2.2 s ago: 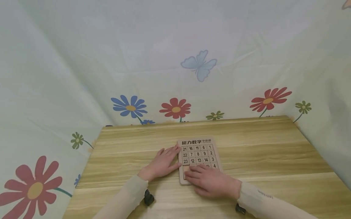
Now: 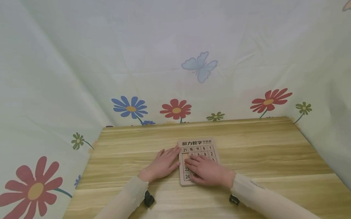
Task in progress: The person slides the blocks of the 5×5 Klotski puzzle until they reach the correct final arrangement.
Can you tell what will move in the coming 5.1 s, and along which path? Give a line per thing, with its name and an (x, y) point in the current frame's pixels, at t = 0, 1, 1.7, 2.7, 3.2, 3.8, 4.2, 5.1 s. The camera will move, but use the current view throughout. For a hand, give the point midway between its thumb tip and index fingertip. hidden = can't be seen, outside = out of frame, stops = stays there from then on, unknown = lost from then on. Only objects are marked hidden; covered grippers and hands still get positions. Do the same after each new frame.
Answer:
right hand: (184, 169) (181, 164) (181, 157) (187, 156) (199, 154) (195, 155) (205, 153) (207, 158)

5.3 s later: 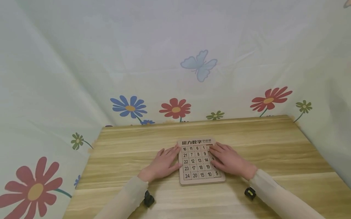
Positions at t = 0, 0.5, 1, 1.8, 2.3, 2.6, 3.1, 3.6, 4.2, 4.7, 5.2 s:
number tile 4: hidden (215, 166) (215, 166) (213, 160) stops
number tile 5: (217, 174) (217, 174) (217, 174) (217, 174) (217, 174) (215, 167) stops
number tile 10: (210, 175) (210, 175) (210, 175) (210, 175) (210, 175) (210, 175) (213, 174) (217, 174) (217, 174) hidden hidden
number tile 20: (195, 176) (195, 176) (195, 176) (195, 176) (195, 176) (195, 176) (195, 176) (195, 176) (195, 176) (195, 176) (202, 175)
right hand: (205, 153) (210, 162) (209, 157) (210, 163) (215, 177) (213, 171) (210, 179) (206, 179) (208, 179) (194, 180) (201, 180)

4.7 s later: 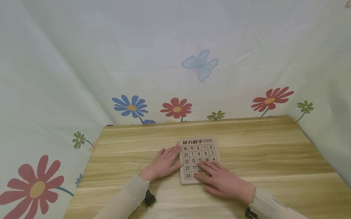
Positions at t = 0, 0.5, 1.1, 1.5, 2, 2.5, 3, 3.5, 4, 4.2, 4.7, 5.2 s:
number tile 23: (187, 168) (187, 168) (187, 168) (187, 168) (187, 168) (187, 170) (188, 176) stops
number tile 22: (186, 161) (186, 161) (186, 161) (186, 161) (186, 161) (186, 161) (187, 162) (187, 168) stops
number tile 20: (196, 175) (203, 175) stops
number tile 24: (188, 176) (188, 176) (192, 175) (194, 175) stops
right hand: (195, 179) (201, 179) (193, 179) (189, 179) (187, 179) (185, 173) (185, 169) (185, 170) (184, 161) (184, 164) (183, 159) (183, 163)

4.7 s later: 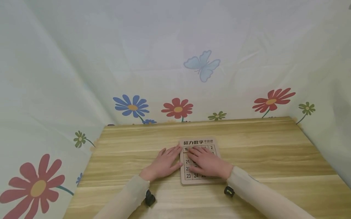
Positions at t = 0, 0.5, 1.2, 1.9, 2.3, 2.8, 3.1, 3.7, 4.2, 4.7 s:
right hand: (184, 159) (184, 164) (183, 157) (188, 155) (195, 154) (193, 156) (204, 153) (203, 155) (209, 156) (205, 153)

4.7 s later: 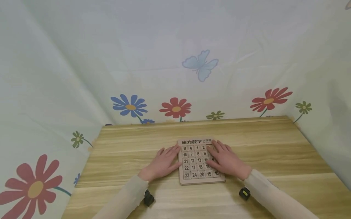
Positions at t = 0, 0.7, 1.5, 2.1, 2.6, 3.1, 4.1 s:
number tile 5: hidden hidden (215, 166) (214, 164) (213, 159) stops
number tile 10: (217, 173) (217, 173) (217, 173) (217, 173) (216, 173) (215, 169) (215, 166)
right hand: (203, 153) (204, 154) (208, 159) (211, 168) (212, 174) (213, 173) (212, 178)

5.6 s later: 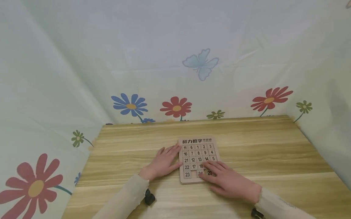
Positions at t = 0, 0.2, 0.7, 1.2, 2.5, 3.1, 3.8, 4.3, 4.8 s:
number tile 23: (188, 175) (188, 175) (190, 175) hidden (195, 174) stops
right hand: (199, 178) (202, 178) (188, 179) (190, 174) (185, 171) (183, 159) (181, 156) (181, 160) (184, 156)

